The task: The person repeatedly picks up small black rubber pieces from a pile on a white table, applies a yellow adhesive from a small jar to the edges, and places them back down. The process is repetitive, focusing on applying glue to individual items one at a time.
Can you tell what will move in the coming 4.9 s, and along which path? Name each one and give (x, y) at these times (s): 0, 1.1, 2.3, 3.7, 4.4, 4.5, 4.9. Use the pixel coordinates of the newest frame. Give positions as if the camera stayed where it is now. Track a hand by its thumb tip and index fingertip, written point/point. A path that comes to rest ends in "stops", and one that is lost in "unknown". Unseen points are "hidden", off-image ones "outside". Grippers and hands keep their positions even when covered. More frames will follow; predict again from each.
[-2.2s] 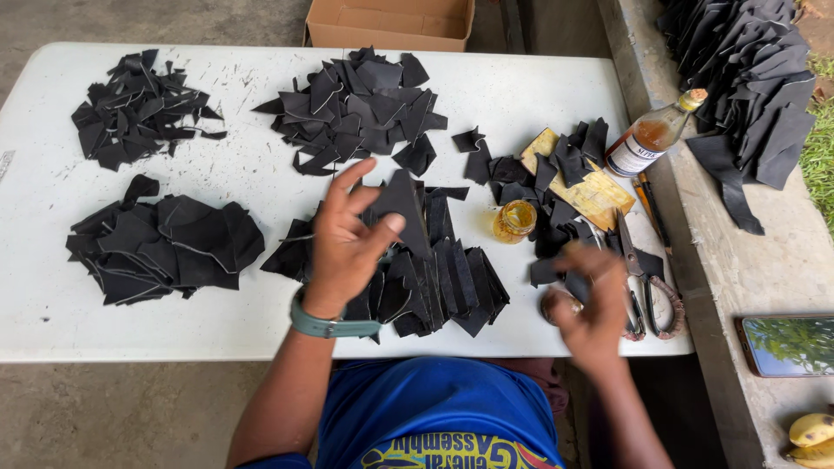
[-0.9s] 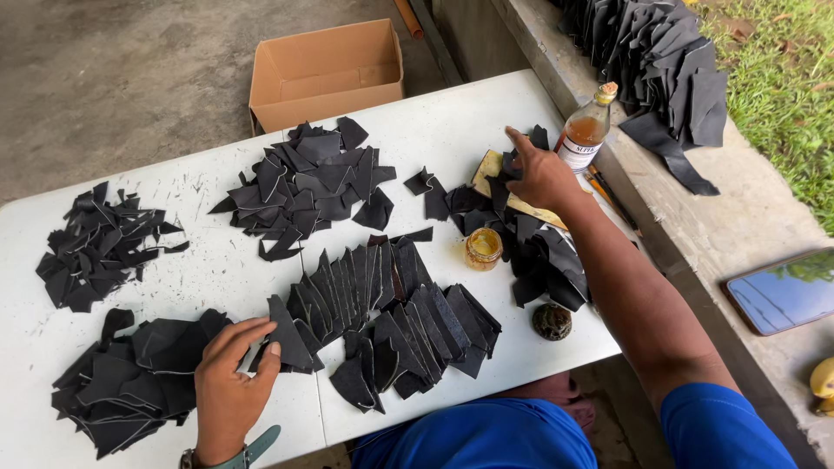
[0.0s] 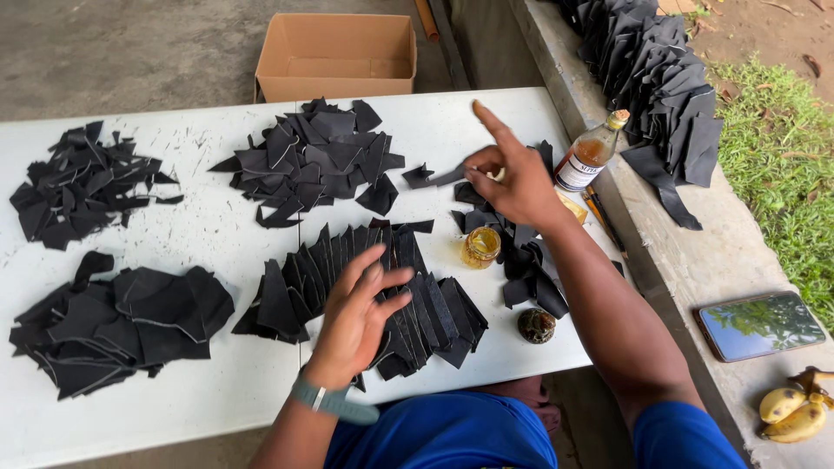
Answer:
black rubber piece: (451, 175) hidden hidden (446, 263) (422, 246) (428, 259) (429, 263)
left hand: (371, 272)/(382, 248) (482, 261)/(477, 232) (482, 266)/(475, 219) (450, 275)/(448, 230) (424, 265)/(421, 215) (427, 273)/(428, 226) (426, 279)/(427, 230)
right hand: (473, 179)/(483, 105) (489, 269)/(488, 252) (530, 218)/(532, 161) (502, 325)/(466, 250) (469, 366)/(453, 318) (481, 361)/(464, 305) (464, 396)/(439, 348)

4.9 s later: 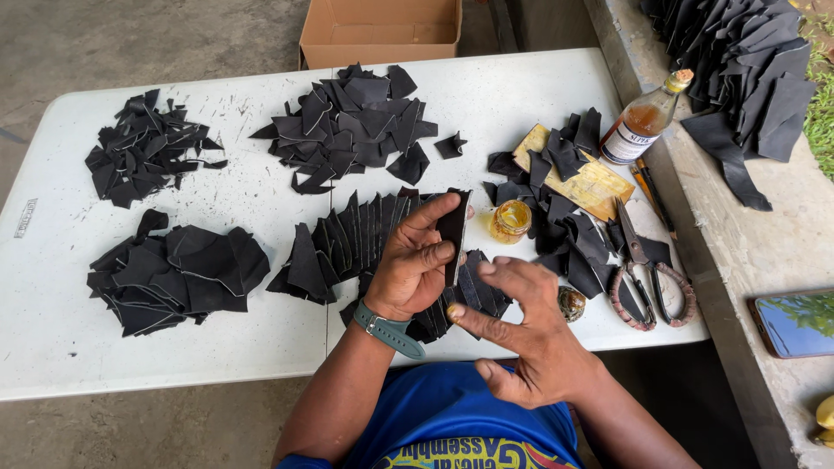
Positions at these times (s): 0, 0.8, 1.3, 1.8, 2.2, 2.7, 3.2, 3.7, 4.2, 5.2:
black rubber piece: (453, 232) (455, 249) (305, 252) (311, 270) (311, 270) (317, 259) stops
black textured oblong rubber piece: hidden hidden hidden hidden hidden hidden (505, 162) (495, 133) (457, 198) (453, 212)
left hand: (450, 249)/(454, 200) (460, 264)/(446, 201) (278, 253)/(278, 249) (296, 291)/(304, 275) (314, 267)/(310, 248) (396, 241)/(394, 229) (437, 257)/(437, 245) (438, 240)/(435, 224) (458, 216)/(456, 195) (440, 178)/(440, 148)
right hand: (478, 366)/(456, 316) (546, 242)/(563, 182) (573, 251)/(594, 204) (565, 179)/(582, 120) (514, 162)/(479, 110) (523, 139)/(523, 77) (505, 171)/(508, 108) (508, 141)/(508, 70) (472, 231)/(490, 172) (476, 250)/(503, 197)

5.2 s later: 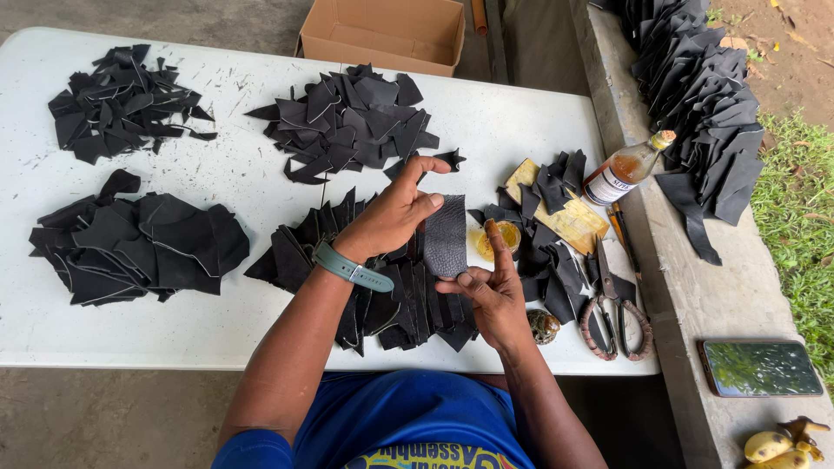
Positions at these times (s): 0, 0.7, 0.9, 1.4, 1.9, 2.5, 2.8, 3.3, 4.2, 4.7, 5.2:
black textured oblong rubber piece: (446, 236) (467, 182) hidden hidden hidden (508, 210) (486, 227) (462, 257) (460, 266) (454, 267) (448, 265)
left hand: (441, 201)/(444, 172) (456, 205)/(468, 190) (482, 267)/(484, 227) (494, 266)/(491, 234) (489, 263)/(491, 235) (496, 213)/(515, 194) (480, 238)/(505, 204) (469, 241)/(475, 213) (471, 251)/(477, 220) (463, 250)/(471, 218) (458, 249)/(464, 216)
right hand: (463, 277)/(492, 229) (516, 260)/(515, 226) (505, 270)/(498, 245) (502, 272)/(497, 259) (507, 271)/(500, 244) (566, 221)/(579, 181) (497, 241)/(538, 182) (548, 286)/(512, 221) (502, 295)/(495, 236) (497, 305)/(485, 250) (494, 316)/(483, 263)

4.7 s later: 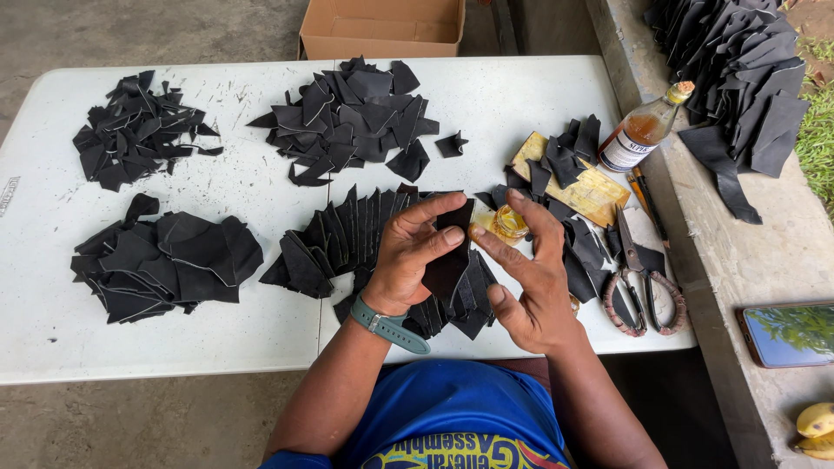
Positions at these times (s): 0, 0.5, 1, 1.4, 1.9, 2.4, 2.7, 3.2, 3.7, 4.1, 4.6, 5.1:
black textured oblong rubber piece: (450, 253) (443, 252) (443, 231) (441, 214) (431, 215) (448, 251) (451, 237) (441, 228) (443, 232) (435, 246) stops
left hand: (456, 234)/(462, 200) (451, 234)/(455, 199) (447, 232)/(445, 218) (456, 241)/(451, 194) (438, 240)/(433, 183) (443, 272)/(458, 211) (441, 267)/(458, 201) (434, 261)/(446, 190) (437, 270)/(449, 197) (434, 255)/(439, 209) (437, 258)/(444, 210) (442, 260)/(444, 210)
right hand: (490, 289)/(478, 233) (487, 301)/(475, 246) (559, 281)/(491, 226) (512, 297)/(470, 233) (465, 345)/(451, 291) (484, 278)/(481, 216) (487, 287)/(472, 223) (492, 338)/(465, 279) (477, 354)/(452, 294) (494, 321)/(482, 250) (481, 339)/(456, 291) (461, 307)/(460, 251)

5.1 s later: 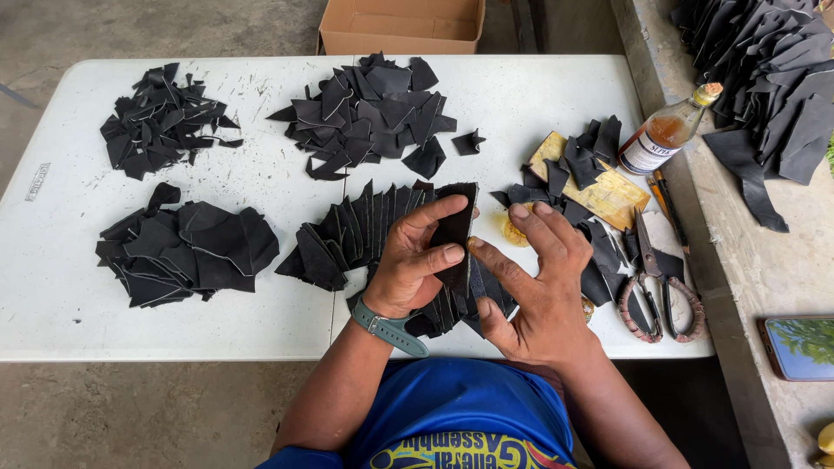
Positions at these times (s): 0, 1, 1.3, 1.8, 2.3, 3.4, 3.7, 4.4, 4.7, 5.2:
black textured oblong rubber piece: (453, 236) (453, 244) (450, 242) (449, 240) (477, 241) (434, 238) (411, 236) (382, 307) (385, 297) (389, 308)
left hand: (459, 254)/(462, 203) (450, 259)/(459, 204) (448, 255)/(457, 202) (445, 254)/(455, 200) (479, 259)/(487, 211) (424, 246)/(414, 238) (404, 258)/(394, 253) (382, 338)/(384, 316) (396, 295)/(395, 281) (542, 154)/(530, 131)
right hand: (477, 302)/(478, 246) (502, 333)/(493, 260) (474, 343)/(460, 292) (472, 364)/(454, 306) (485, 285)/(532, 207) (529, 269)/(576, 196) (582, 256)/(635, 201) (604, 156)/(632, 104) (626, 157)/(642, 104) (622, 200)/(644, 139)

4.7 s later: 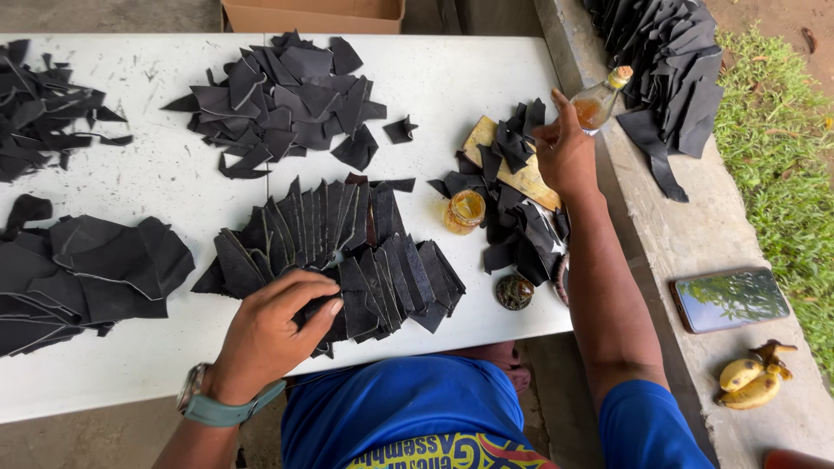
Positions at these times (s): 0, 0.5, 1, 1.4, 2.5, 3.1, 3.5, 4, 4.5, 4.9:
yellow glue-stained rectangular board: (513, 163) (513, 163) (541, 138) (527, 82) (458, 76) (461, 90) stops
black angular rubber piece: hidden hidden hidden hidden hidden hidden (495, 128) (499, 154) (470, 187) (456, 217)
left hand: (337, 304)/(334, 289) (471, 142)/(457, 118) (505, 117)/(492, 123) (500, 68)/(482, 71) (472, 105)/(455, 127) (460, 130)/(454, 130) (469, 114)/(467, 119) (453, 181)/(446, 170) (463, 224)/(448, 163) (442, 262)/(459, 210)
right hand: (546, 143)/(558, 93) (545, 185)/(561, 126) (555, 181)/(574, 129) (561, 98)/(590, 58) (527, 121)/(545, 53) (480, 160)/(480, 89) (494, 148)/(521, 69) (514, 154)/(533, 121) (486, 181)/(505, 139) (489, 180)/(497, 137)

